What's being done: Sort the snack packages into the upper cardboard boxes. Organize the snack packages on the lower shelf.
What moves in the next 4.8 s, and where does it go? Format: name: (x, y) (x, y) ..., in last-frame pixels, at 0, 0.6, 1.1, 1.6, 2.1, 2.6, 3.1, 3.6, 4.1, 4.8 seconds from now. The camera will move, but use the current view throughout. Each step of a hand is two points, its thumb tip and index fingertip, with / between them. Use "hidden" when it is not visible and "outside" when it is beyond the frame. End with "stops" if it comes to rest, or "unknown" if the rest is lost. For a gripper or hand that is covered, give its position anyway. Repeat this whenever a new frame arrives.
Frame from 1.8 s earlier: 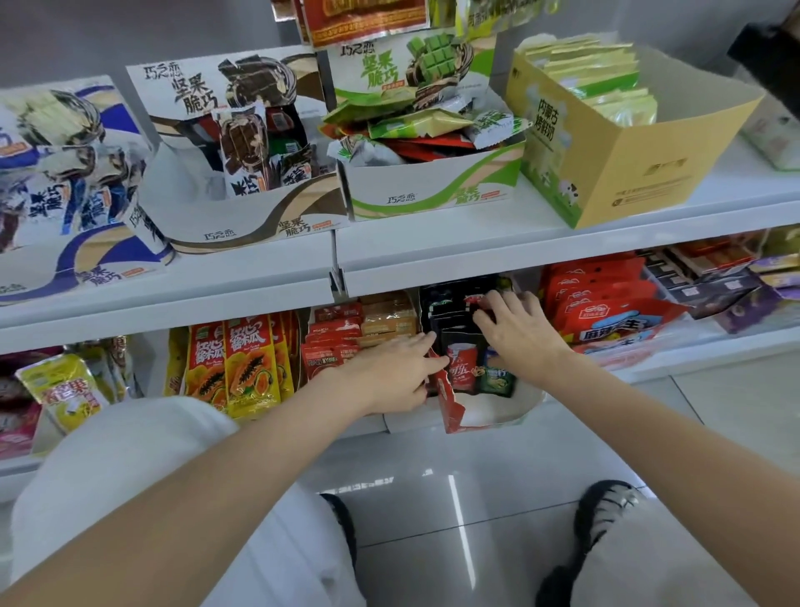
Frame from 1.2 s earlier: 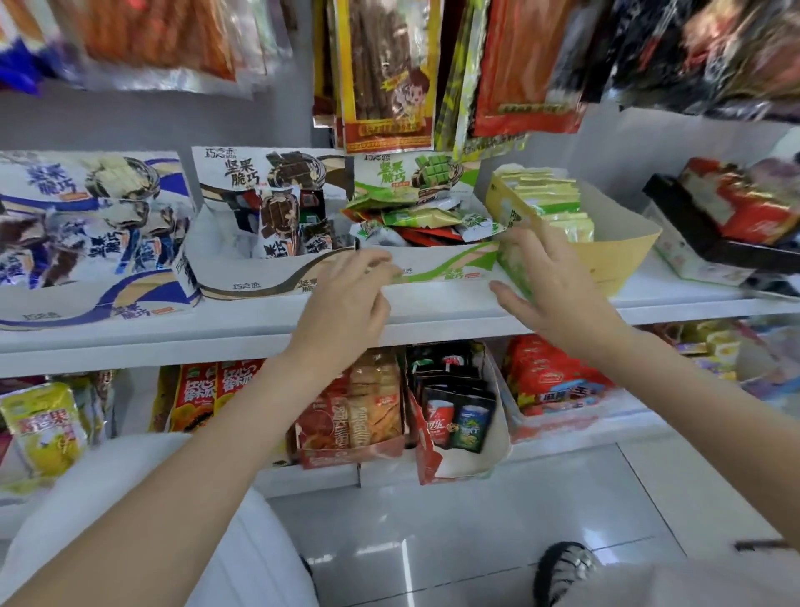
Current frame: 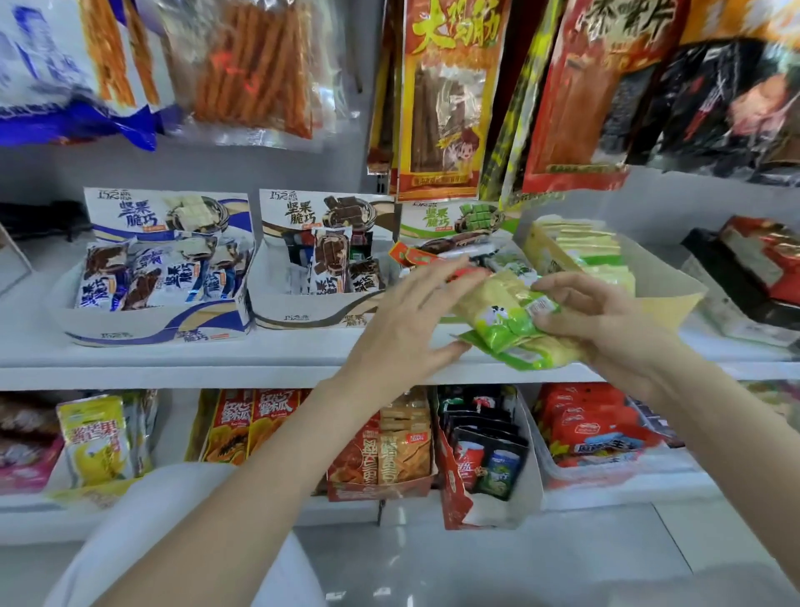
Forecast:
yellow-green milk candy packet: (506, 313) (570, 362) (598, 345) (617, 355) (591, 317) (582, 336) (707, 246) (606, 276) (635, 286) (635, 286)
second yellow-green milk candy packet: (525, 353) (482, 322) (556, 328) (564, 391) (552, 332) (549, 303) (704, 207) (660, 245) (625, 274) (625, 274)
white-green chocolate bar packet: (512, 264) (512, 264) (512, 264) (512, 264) (512, 264) (512, 264) (512, 264) (512, 264) (524, 265) (542, 265)
red-yellow papaya snack packet: (419, 257) (419, 257) (419, 257) (419, 257) (419, 257) (419, 257) (419, 257) (419, 257) (419, 257) (455, 266)
left hand: (472, 337)/(477, 268) (474, 336)/(463, 299) (589, 353)/(585, 320) (591, 356)/(587, 338) (550, 294)/(572, 312) (557, 329)/(561, 302) (563, 298)/(583, 262) (555, 326)/(590, 272) (434, 303)/(451, 255) (435, 280)/(441, 247)
right hand: (524, 327)/(530, 296) (605, 365)/(580, 348) (604, 345)/(617, 303) (641, 355)/(636, 347) (611, 366)/(587, 351) (595, 356)/(607, 313) (734, 235)/(742, 185) (583, 275)/(577, 267) (495, 260)/(498, 244) (589, 246)/(574, 225)

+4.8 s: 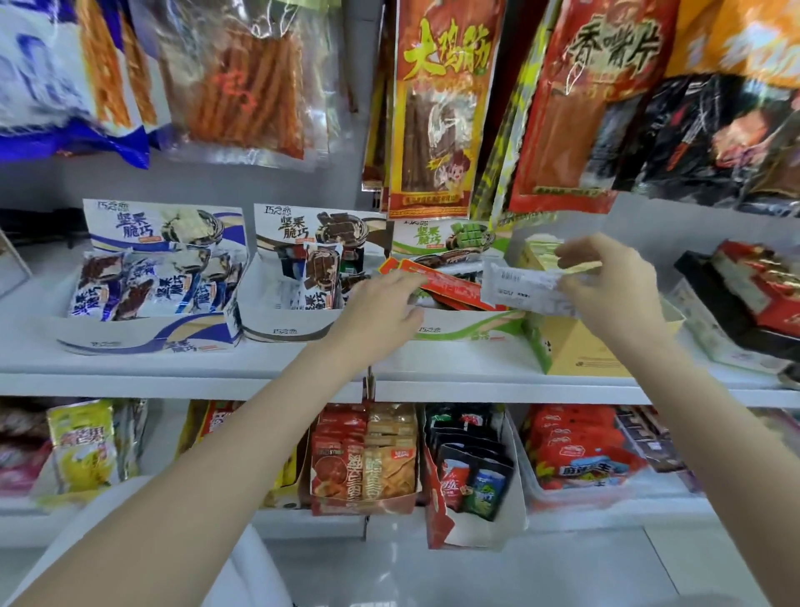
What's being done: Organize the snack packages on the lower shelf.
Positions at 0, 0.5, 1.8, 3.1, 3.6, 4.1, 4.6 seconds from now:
white-green chocolate bar packet: (528, 288) (498, 262) (483, 289) stops
red-yellow papaya snack packet: (444, 284) (462, 281) (436, 374) (389, 457) (222, 441) (253, 440) (259, 435)
second red-yellow papaya snack packet: (456, 303) (456, 303) (585, 406) (427, 403) hidden hidden hidden
left hand: (421, 299)/(428, 267) (428, 263)/(420, 243) (439, 365)/(433, 356) (373, 459)/(382, 433) (202, 448)/(193, 446) (201, 477)/(210, 431) (211, 507)/(229, 452)
right hand: (571, 271)/(558, 251) (532, 262)/(518, 244) (563, 350)/(561, 359) (384, 442)/(386, 421) (207, 476)/(226, 449) (248, 454)/(284, 416) (256, 467)/(265, 424)

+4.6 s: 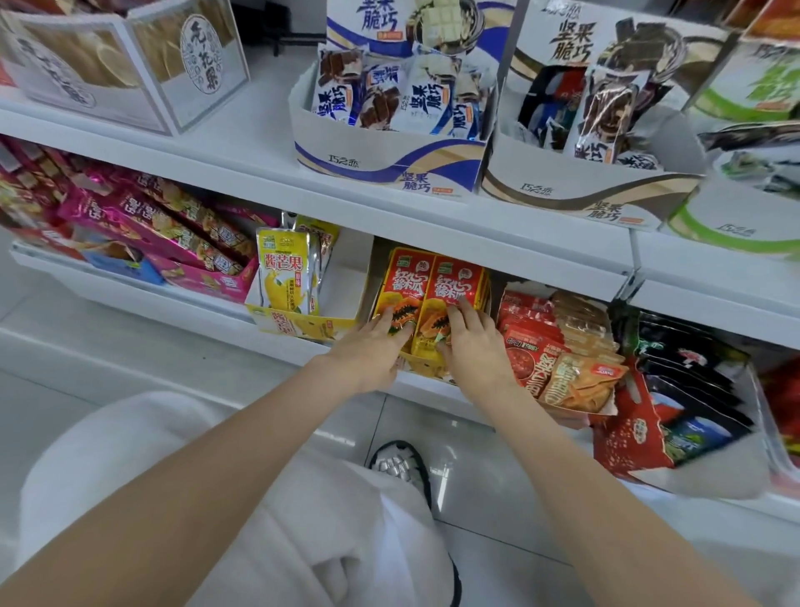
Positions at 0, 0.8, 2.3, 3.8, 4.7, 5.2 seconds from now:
black soda candy packet: (556, 100) (556, 100) outside (693, 427) stops
brown-white chocolate bar packet: (765, 137) (765, 137) (765, 137) (765, 137) (752, 152) outside
left hand: (396, 361)/(413, 314) (413, 309)/(428, 285) (791, 259)/(791, 197) (764, 178)/outside (739, 154)/(748, 149) (681, 118)/(694, 100)
right hand: (440, 337)/(451, 297) (493, 352)/(501, 312) outside outside outside/(786, 129) outside

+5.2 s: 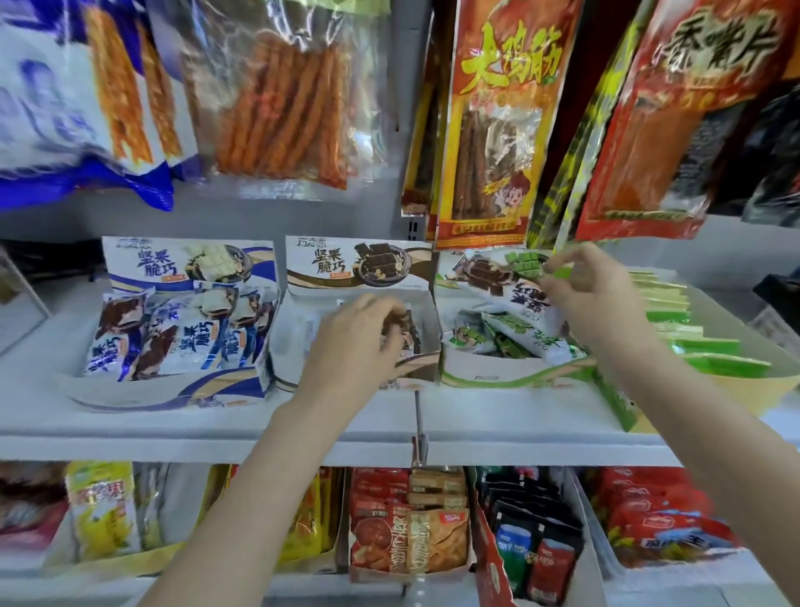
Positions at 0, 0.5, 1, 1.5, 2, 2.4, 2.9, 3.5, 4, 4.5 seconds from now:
white-green chocolate bar packet: (531, 337) (531, 337) (531, 337) (531, 337) (531, 337) (531, 337) (531, 337) (531, 343) (563, 342) (570, 347)
brown-white chocolate bar packet: (506, 285) (330, 325) (342, 330) stops
second brown-white chocolate bar packet: (508, 305) (508, 305) (506, 306) (504, 306) (538, 308) (464, 313) (380, 323) stops
left hand: (397, 321)/(407, 303) (259, 334)/(279, 334) (274, 327)/(292, 310) (474, 324)/(475, 308) (476, 330)/(479, 323) (367, 336)/(371, 337) (355, 341)/(366, 331) (471, 343)/(474, 319) (488, 340)/(491, 340) (499, 354)/(485, 360)
right hand: (544, 269)/(542, 269) (347, 334)/(337, 341) (407, 317)/(392, 308) (518, 312)/(518, 286) (579, 287)/(579, 287) (497, 312)/(486, 304) (393, 344)/(383, 340) (536, 357)/(542, 341) (544, 330)/(570, 329) (575, 346)/(600, 387)

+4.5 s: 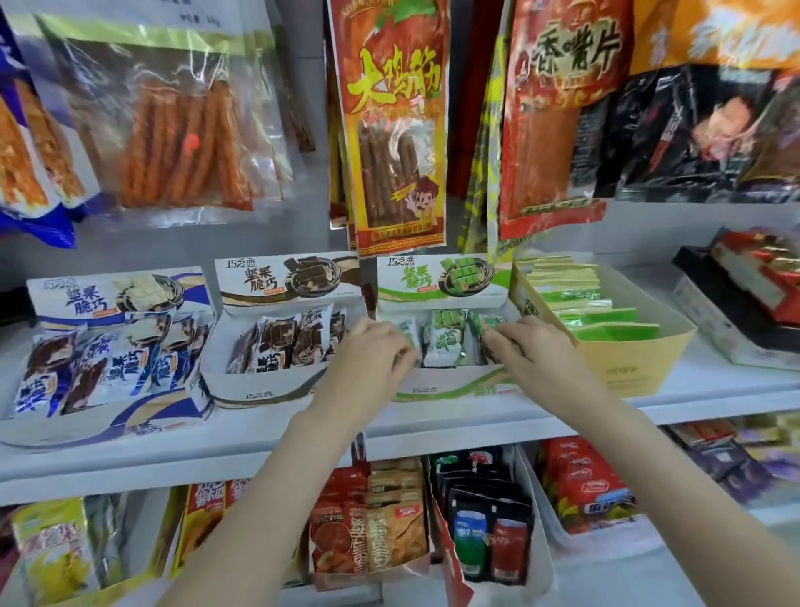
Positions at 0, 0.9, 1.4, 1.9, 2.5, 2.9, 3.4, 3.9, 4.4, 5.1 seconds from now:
yellow mango snack packet: hidden hidden hidden hidden hidden (524, 477) (554, 519) (551, 507) (286, 494) (54, 544)
left hand: (420, 347)/(412, 355) (483, 388)/(498, 353) (409, 554)/(441, 495) (428, 552)/(439, 522) (449, 565)/(464, 520) (449, 580)/(464, 509) (455, 591)/(478, 522) (457, 597)/(472, 522) (253, 599)/(267, 560) outside
right hand: (486, 331)/(507, 365) (610, 384)/(603, 331) (523, 542)/(502, 475) (481, 476)/(497, 454) (501, 496)/(500, 497) (519, 476)/(520, 484) (581, 497)/(579, 470) (594, 465)/(570, 463) (305, 482)/(266, 481) (16, 564)/(14, 540)

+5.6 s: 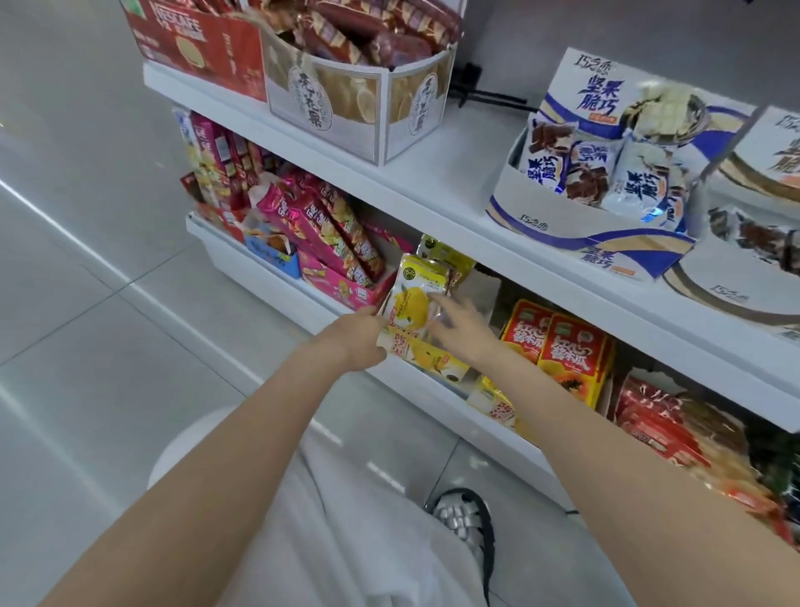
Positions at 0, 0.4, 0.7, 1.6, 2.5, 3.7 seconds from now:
left hand: (380, 347)/(386, 314) (498, 263)/(516, 243) (765, 281)/outside outside outside (684, 525)/(730, 499)
right hand: (424, 320)/(427, 291) (650, 398)/(660, 336) outside outside outside outside/(776, 576)

